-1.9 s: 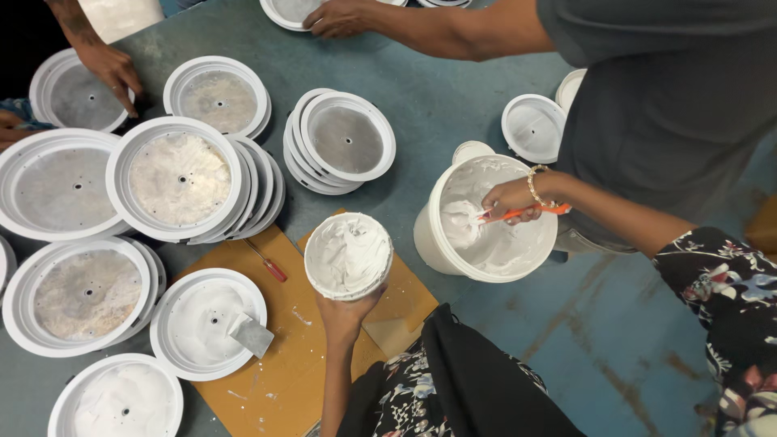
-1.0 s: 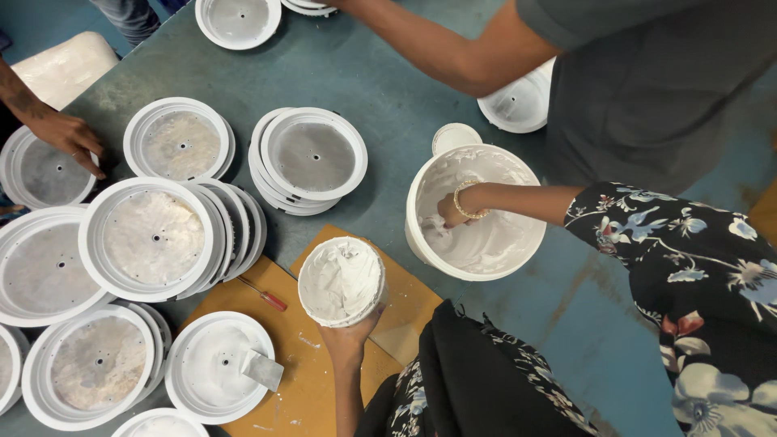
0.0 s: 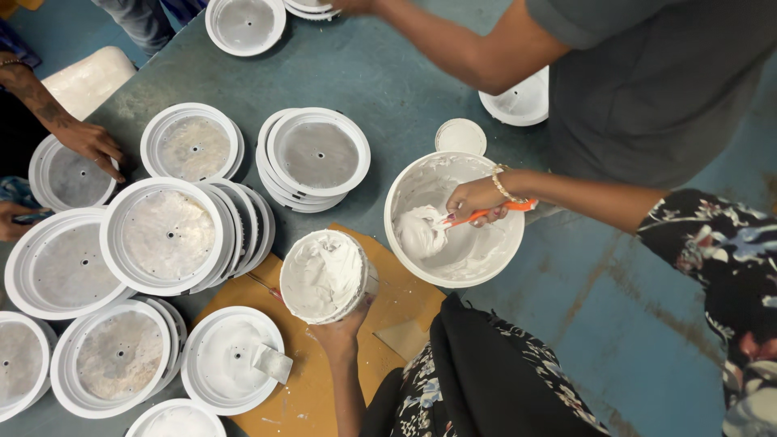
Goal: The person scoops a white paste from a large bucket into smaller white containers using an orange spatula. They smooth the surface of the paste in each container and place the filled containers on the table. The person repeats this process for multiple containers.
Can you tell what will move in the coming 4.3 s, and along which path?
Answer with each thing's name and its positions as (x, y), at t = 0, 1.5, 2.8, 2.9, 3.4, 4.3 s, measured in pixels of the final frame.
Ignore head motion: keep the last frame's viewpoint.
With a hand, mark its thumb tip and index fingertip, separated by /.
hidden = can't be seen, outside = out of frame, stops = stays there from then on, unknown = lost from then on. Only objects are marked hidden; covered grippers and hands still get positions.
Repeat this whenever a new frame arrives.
orange spatula: (459, 220) (547, 214) (467, 230) (464, 229) (461, 223) (491, 215)
small white paste container: (325, 278) (400, 241) (399, 253) stops
left hand: (368, 300)/(334, 275) (429, 270)/(368, 226) (424, 282)/(361, 234) stops
right hand: (454, 223)/(466, 223) (545, 230)/(555, 234) (483, 229)/(477, 222) (479, 226)/(473, 219) (477, 217)/(473, 215) (513, 206)/(507, 205)

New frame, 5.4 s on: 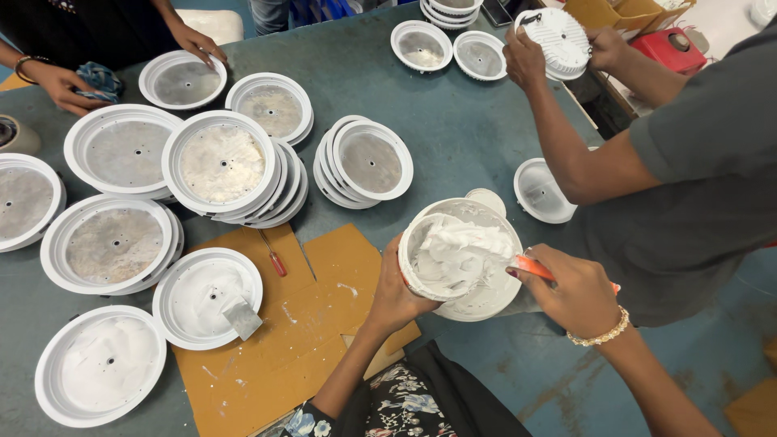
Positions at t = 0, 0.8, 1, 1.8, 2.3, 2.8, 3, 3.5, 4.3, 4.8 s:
orange spatula: (512, 261) (521, 255) (514, 260) (519, 242) (541, 235) (563, 256) (534, 251) (476, 234) (455, 259) (445, 270)
small white paste container: (442, 256) (443, 257) (442, 258) (440, 258) (438, 260) (435, 261) (432, 260) (373, 255) (360, 273) (375, 268)
left hand: (448, 296)/(411, 231) (450, 298)/(414, 231) (449, 298)/(413, 231) (448, 298)/(413, 233) (447, 296)/(412, 234) (447, 298)/(410, 235) (447, 298)/(410, 239) (404, 295)/(380, 253) (389, 302)/(367, 267) (397, 296)/(376, 263)
right hand: (518, 271)/(529, 257) (524, 268)/(538, 259) (522, 273)/(529, 264) (519, 256)/(525, 248) (544, 245)/(538, 254) (561, 264)/(559, 273) (528, 257)/(537, 252) (482, 247)/(482, 244) (465, 269)/(467, 268) (450, 285)/(455, 282)

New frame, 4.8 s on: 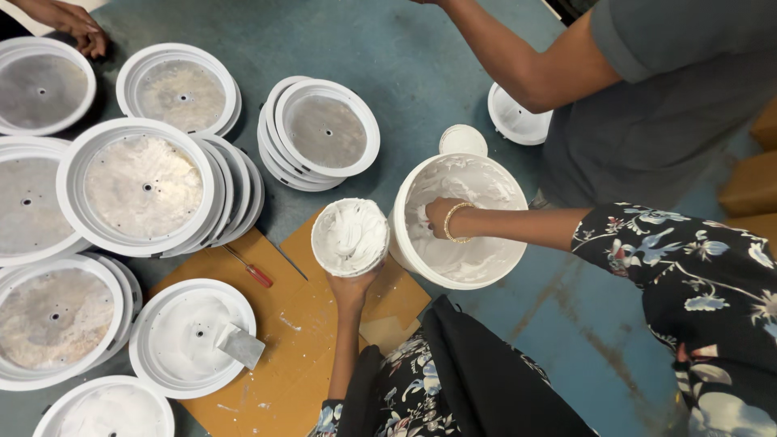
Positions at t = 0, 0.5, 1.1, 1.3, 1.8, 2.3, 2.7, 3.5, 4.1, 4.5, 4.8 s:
orange spatula: (425, 215) (429, 230) (442, 234) (454, 237) (475, 219) (465, 216) (441, 235) (448, 226) (483, 215) (517, 196) (551, 194)
small white paste container: (351, 238) (352, 236) (353, 237) (353, 238) (348, 242) (350, 248) (356, 244) (360, 243) (345, 242) (345, 227) (384, 199)
left hand: (383, 262)/(350, 232) (384, 261)/(354, 233) (385, 263)/(355, 234) (386, 263)/(351, 234) (382, 269)/(346, 241) (383, 275)/(349, 246) (388, 270)/(358, 243) (393, 268)/(361, 238) (379, 267)/(346, 240) (386, 254)/(339, 216) (420, 232)/(350, 184)
right hand: (434, 229)/(438, 224) (424, 241)/(438, 236) (440, 246)/(452, 242) (452, 248)/(462, 245) (481, 227)/(483, 222) (466, 234)/(467, 229) (449, 243)/(457, 236) (452, 235)/(455, 233) (489, 218)/(494, 226) (524, 203)/(521, 212) (559, 202)/(555, 212)

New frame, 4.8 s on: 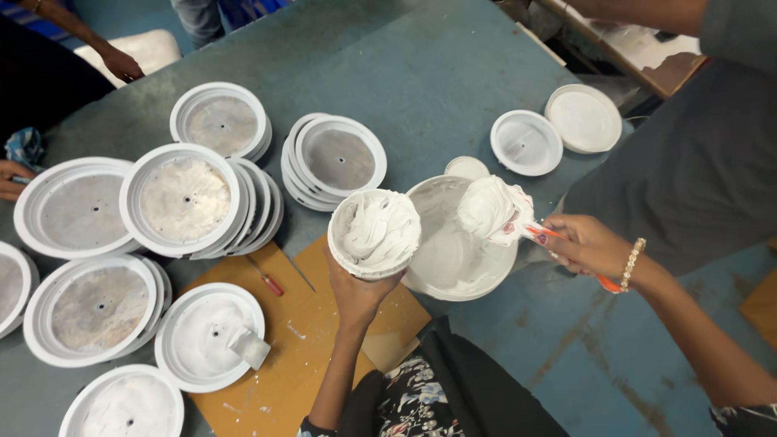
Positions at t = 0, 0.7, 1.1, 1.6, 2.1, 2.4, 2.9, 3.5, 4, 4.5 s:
orange spatula: (534, 231) (566, 220) (520, 225) (546, 228) (575, 225) (595, 203) (572, 185) (500, 203) (464, 227) (470, 240)
small white paste container: (375, 234) (416, 222) (436, 224) (430, 220) (425, 219) (425, 216) (411, 211) (347, 235) (332, 262) (330, 277)
left hand: (407, 263)/(346, 220) (439, 264)/(389, 201) (457, 270)/(412, 200) (455, 267)/(413, 205) (449, 264)/(405, 206) (446, 260)/(402, 202) (434, 258)/(389, 194) (382, 273)/(345, 228) (353, 286)/(315, 252) (343, 300)/(313, 262)
right hand: (541, 238)/(540, 248) (567, 237)/(570, 221) (529, 233)/(532, 217) (558, 241)/(555, 227) (598, 242)/(584, 223) (602, 219)/(599, 199) (578, 196)/(574, 201) (505, 214)/(505, 201) (466, 235)/(468, 227) (471, 249)/(477, 239)

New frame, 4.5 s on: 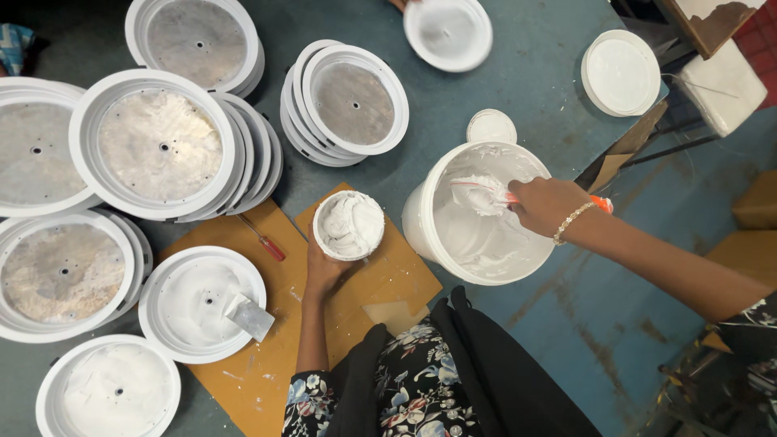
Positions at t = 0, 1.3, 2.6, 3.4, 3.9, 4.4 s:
orange spatula: (512, 199) (490, 179) (467, 196) (472, 184) (458, 195) (446, 226)
large white bucket: (482, 215) (481, 196) (490, 190) (492, 188) (497, 189) (502, 186)
left hand: (365, 253)/(331, 207) (437, 226)/(404, 199) (443, 226)/(415, 192) (443, 226)/(410, 196) stops
right hand: (513, 209)/(520, 198) (504, 193)/(513, 190) (466, 213)/(461, 205) (459, 203)/(453, 194) (456, 217)/(450, 215) (453, 232)/(459, 228)

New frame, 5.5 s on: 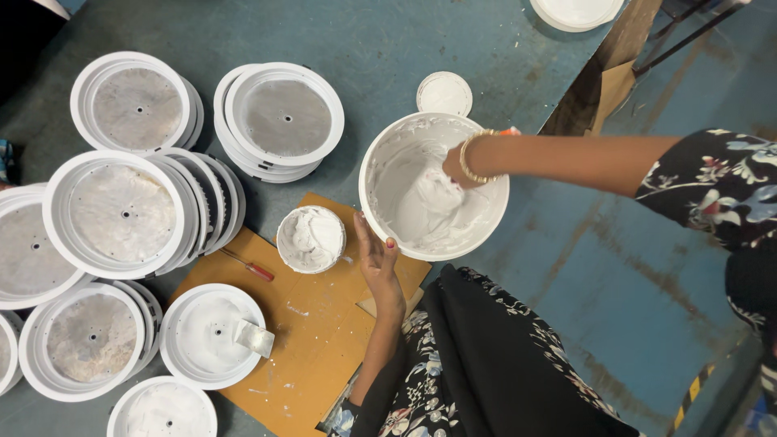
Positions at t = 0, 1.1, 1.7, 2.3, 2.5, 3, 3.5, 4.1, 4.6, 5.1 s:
orange spatula: (455, 176) (447, 217) (471, 189) (486, 175) (492, 171) (488, 164) (442, 166) (425, 176) (400, 183) (406, 166)
small white paste container: (311, 239) (311, 239) (311, 239) (298, 239) (295, 235) (283, 226) (287, 240) (284, 239) (277, 249) (281, 250)
large white bucket: (433, 187) (432, 189) (420, 177) stops
left hand: (396, 238)/(358, 214) (397, 239)/(359, 213) (361, 253)/(329, 258) (329, 246)/(285, 228) (329, 240)/(283, 220) (326, 233)/(271, 216) (326, 245)/(274, 224) stops
right hand: (466, 184)/(474, 176) (440, 214)/(457, 220) (470, 183)/(472, 197) (485, 171)/(485, 185) (486, 174)/(492, 184) (480, 174)/(491, 179) (439, 165)/(451, 172) (403, 180)/(424, 186) (381, 185)/(406, 189) (396, 171)/(411, 174)

